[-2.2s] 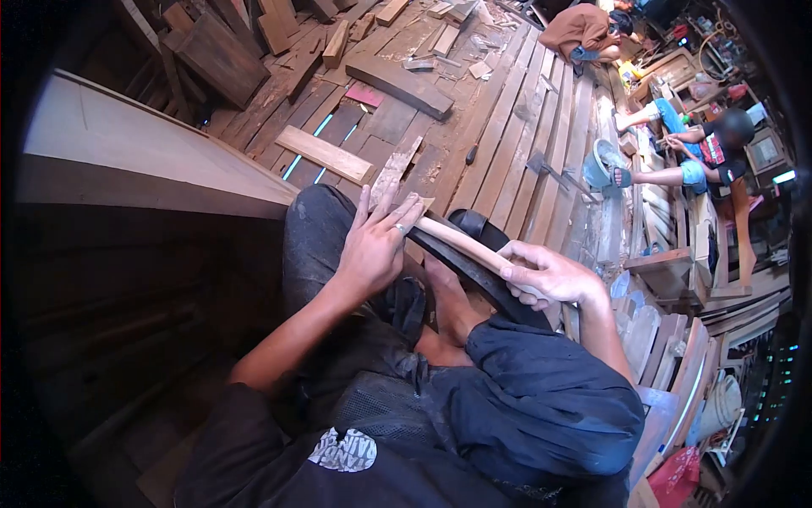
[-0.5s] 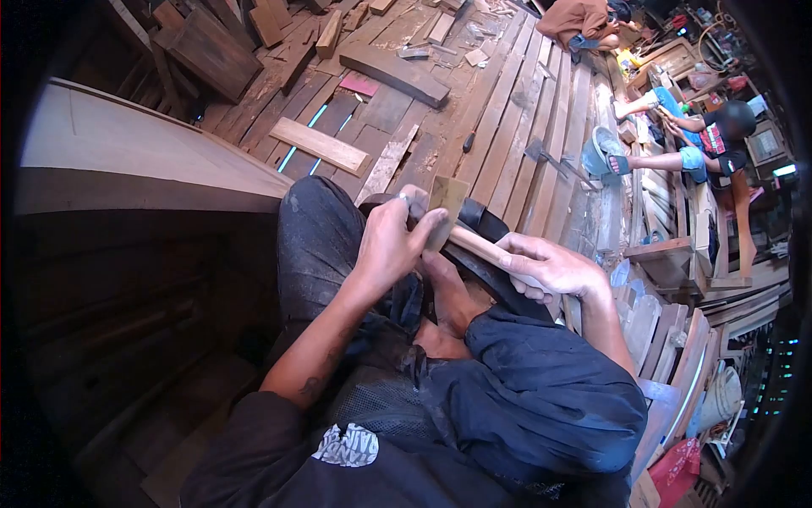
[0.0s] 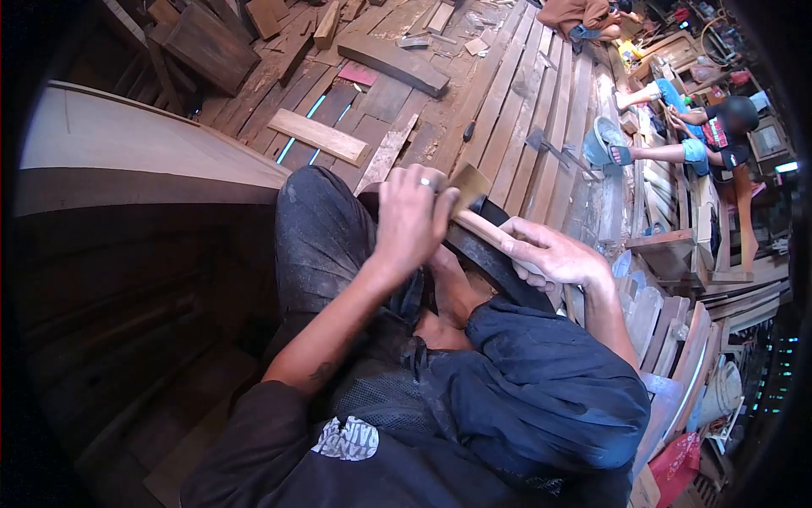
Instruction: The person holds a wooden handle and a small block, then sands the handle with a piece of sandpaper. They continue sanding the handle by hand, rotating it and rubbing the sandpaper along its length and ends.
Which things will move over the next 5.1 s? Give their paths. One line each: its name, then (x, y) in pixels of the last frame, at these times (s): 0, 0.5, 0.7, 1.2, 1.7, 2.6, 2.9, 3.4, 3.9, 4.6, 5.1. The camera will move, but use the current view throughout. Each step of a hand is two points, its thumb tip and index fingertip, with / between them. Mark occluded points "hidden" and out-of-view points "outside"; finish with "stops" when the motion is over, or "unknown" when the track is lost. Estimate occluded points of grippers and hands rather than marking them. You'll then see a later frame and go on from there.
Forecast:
folded piece of sandpaper: (466, 189) (471, 192) (442, 168) (471, 191) (473, 196) (465, 199) (461, 199) (422, 181) (427, 183) (421, 180) (417, 178)
left hand: (451, 194)/(437, 183) (467, 189)/(453, 181) (443, 170)/(432, 159) (465, 187)/(456, 174) (466, 189)/(456, 176) (454, 186)/(444, 178) (455, 188)/(444, 181) (420, 170)/(405, 168) (423, 177)/(411, 174) (417, 176)/(406, 171) (413, 177)/(398, 177)
right hand: (504, 242)/(497, 246) (502, 245)/(495, 250) (503, 243)/(497, 250) (500, 253)/(500, 244) (500, 255)/(500, 245) (504, 264)/(506, 228) (505, 268)/(506, 233) (505, 247)/(506, 239) (508, 265)/(516, 240) (508, 267)/(515, 239) (506, 272)/(514, 241)

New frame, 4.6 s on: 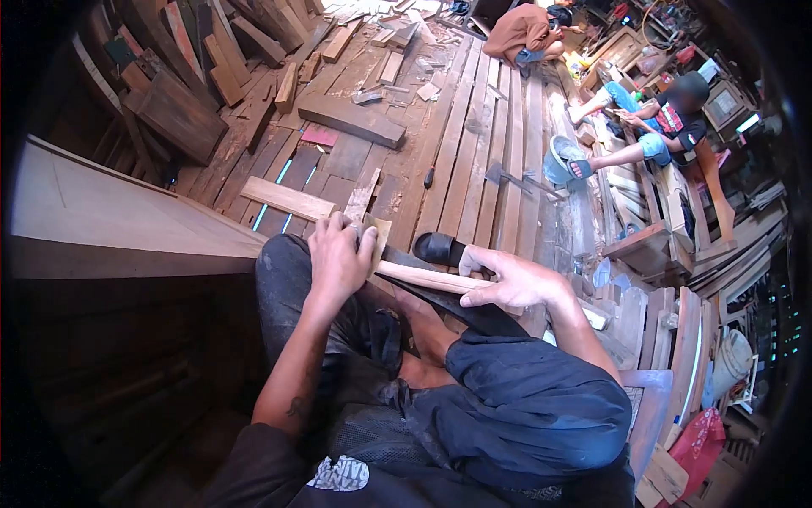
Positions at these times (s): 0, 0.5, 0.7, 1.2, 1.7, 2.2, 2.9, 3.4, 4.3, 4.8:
light wooden handle: (422, 277) (423, 274) (434, 269) (439, 273) (437, 276) (434, 275) (435, 265) (437, 269) (442, 273) (436, 266)
folded piece of sandpaper: (378, 236) (374, 235) (389, 242) (422, 243) (411, 229) (395, 222) (386, 220) (411, 230) (422, 241) (406, 226)
left hand: (373, 234)/(364, 230) (370, 235)/(358, 237) (384, 239)/(375, 241) (414, 239)/(403, 231) (405, 227)/(391, 223) (394, 222)/(381, 221) (389, 219)/(375, 219) (407, 230)/(392, 224) (419, 238)/(402, 236) (405, 224)/(390, 223)
right hand: (465, 303)/(470, 276) (465, 307)/(470, 278) (466, 306)/(472, 275) (465, 308)/(470, 276) (458, 304)/(458, 281) (460, 292)/(454, 289) (462, 293)/(444, 258) (460, 292)/(441, 264) (461, 286)/(444, 268) (460, 284)/(443, 263)

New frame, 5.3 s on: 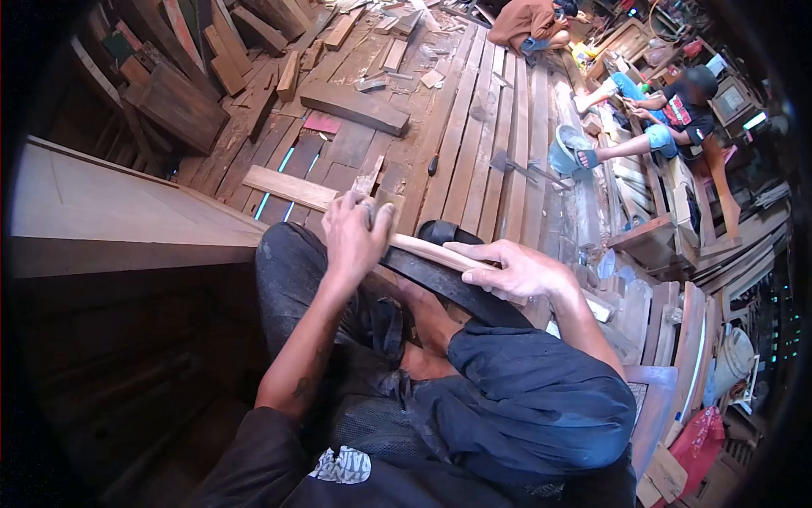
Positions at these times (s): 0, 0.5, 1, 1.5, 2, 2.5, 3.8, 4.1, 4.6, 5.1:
light wooden handle: (438, 254) (444, 266) (437, 262) (433, 259) (440, 259) (449, 259) (435, 262) (453, 270) (444, 260) (436, 255)
folded piece of sandpaper: (390, 211) (428, 234) (415, 214) (381, 211) (424, 226) (431, 234) (398, 206) (448, 240) (408, 214) (402, 205)
left hand: (389, 209)/(373, 206) (426, 233)/(412, 229) (410, 210)/(396, 207) (379, 208)/(368, 208) (420, 224)/(405, 223) (429, 233)/(416, 226) (398, 208)/(386, 202) (445, 240)/(435, 230) (413, 220)/(404, 214) (399, 206)/(386, 203)
right hand: (465, 278)/(446, 246) (465, 291)/(441, 250) (462, 287)/(443, 253) (463, 281)/(444, 256) (459, 270)/(441, 261) (466, 270)/(460, 265) (468, 261)/(476, 287) (467, 259)/(460, 276) (471, 255)/(459, 268) (467, 260)/(460, 268)

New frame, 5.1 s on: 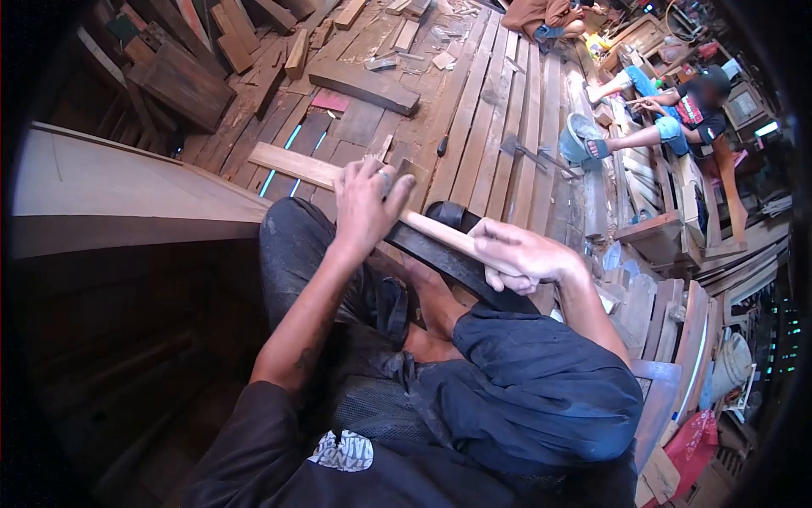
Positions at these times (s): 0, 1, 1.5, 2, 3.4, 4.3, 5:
light wooden handle: (445, 234) (463, 250) (467, 256) (456, 242) (456, 245) (454, 244) (440, 235)
folded piece of sandpaper: (412, 182) (459, 216) (460, 221) (442, 203) (446, 210) (445, 208) (386, 186)
left hand: (410, 182)/(396, 179) (451, 217)/(438, 208) (459, 223)/(441, 218) (436, 204)/(420, 199) (441, 206)/(429, 202) (437, 206)/(425, 209) (380, 181)/(371, 178)
right hand: (478, 240)/(470, 248) (475, 252)/(464, 254) (479, 249)/(468, 259) (481, 242)/(482, 262) (475, 243)/(457, 240) stops

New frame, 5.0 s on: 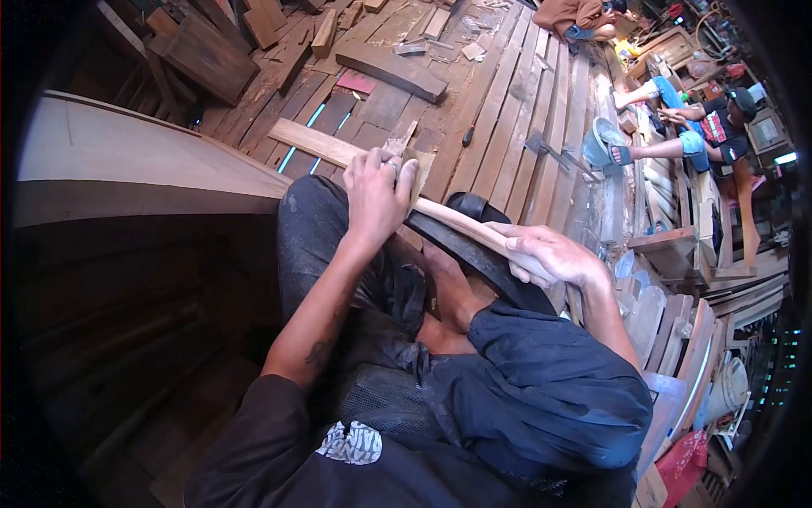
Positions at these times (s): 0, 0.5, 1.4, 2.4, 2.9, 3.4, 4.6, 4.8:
folded piece of sandpaper: (417, 171) (429, 171) (437, 172) (470, 203) (463, 200) (487, 200) (472, 186) (483, 190)
left hand: (412, 166)/(402, 163) (425, 168)/(413, 168) (438, 173)/(427, 164) (468, 196)/(457, 182) (458, 191)/(449, 176) (486, 190)/(474, 178) (469, 182)/(456, 177) (480, 188)/(468, 185)

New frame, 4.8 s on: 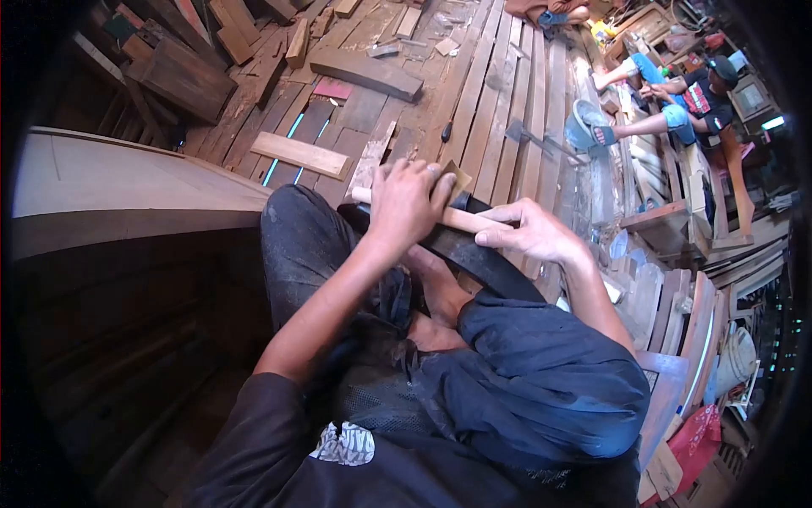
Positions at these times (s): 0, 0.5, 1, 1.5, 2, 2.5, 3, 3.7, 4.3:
light wooden handle: (453, 217) (473, 233) (462, 192) (495, 191) (497, 178) (489, 188) (491, 187) (490, 177) (488, 204)
folded piece of sandpaper: (454, 182) (478, 211) (490, 181) (517, 175) (485, 203) (510, 173) (519, 160) (627, 110) (573, 144)
left hand: (450, 180)/(439, 179) (467, 227)/(457, 207) (453, 229)/(437, 207) (479, 226)/(471, 184) (475, 226)/(467, 198) (478, 233)/(467, 210) (476, 231)/(471, 208) (480, 229)/(477, 202) (478, 252)/(478, 218)
right hand: (479, 239)/(475, 225) (484, 206)/(491, 200) (508, 191)/(500, 175) (513, 161)/(514, 194) (489, 188)/(499, 217) (509, 163)/(512, 198) (523, 156)/(517, 184) (626, 104)/(631, 68) (594, 167)/(580, 147)

